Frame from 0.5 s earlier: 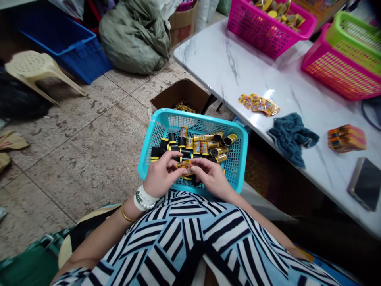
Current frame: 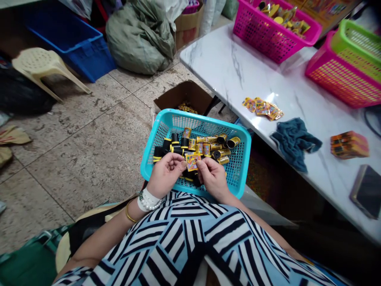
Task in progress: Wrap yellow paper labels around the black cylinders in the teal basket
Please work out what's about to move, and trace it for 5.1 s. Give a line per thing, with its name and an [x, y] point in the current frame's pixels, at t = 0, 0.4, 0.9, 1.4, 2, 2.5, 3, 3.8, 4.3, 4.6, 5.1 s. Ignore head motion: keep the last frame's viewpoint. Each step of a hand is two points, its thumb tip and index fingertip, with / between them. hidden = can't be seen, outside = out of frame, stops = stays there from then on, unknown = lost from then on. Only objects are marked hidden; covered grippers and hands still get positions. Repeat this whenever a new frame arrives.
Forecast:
yellow paper label: [192, 162] [187, 168] [180, 165] [188, 164] [193, 161] [190, 163] [187, 160] [180, 160] [177, 153] [188, 159] [190, 161]
black cylinder with yellow rim: hidden [207, 177] [207, 177] [207, 177] [207, 177] [207, 177] [207, 177] [207, 177] [206, 177] [210, 171] [201, 164]
left hand: [188, 162]/[184, 161] [187, 160]/[185, 164] [181, 157]/[178, 158] [190, 157]/[187, 161] [182, 160]/[183, 165] [189, 162]/[188, 164] [185, 158]/[182, 163] [179, 159]/[176, 159] [176, 154]/[174, 156] [188, 158]/[186, 160] [191, 159]/[188, 162]
right hand: [198, 163]/[200, 174] [237, 121]/[231, 115] [290, 122]/[303, 116] [260, 143]/[270, 137] [200, 160]/[202, 169] [194, 166]/[195, 171] [203, 160]/[199, 162] [224, 172]/[221, 170] [212, 177]/[207, 175] [210, 179]/[211, 170] [202, 169]/[200, 160]

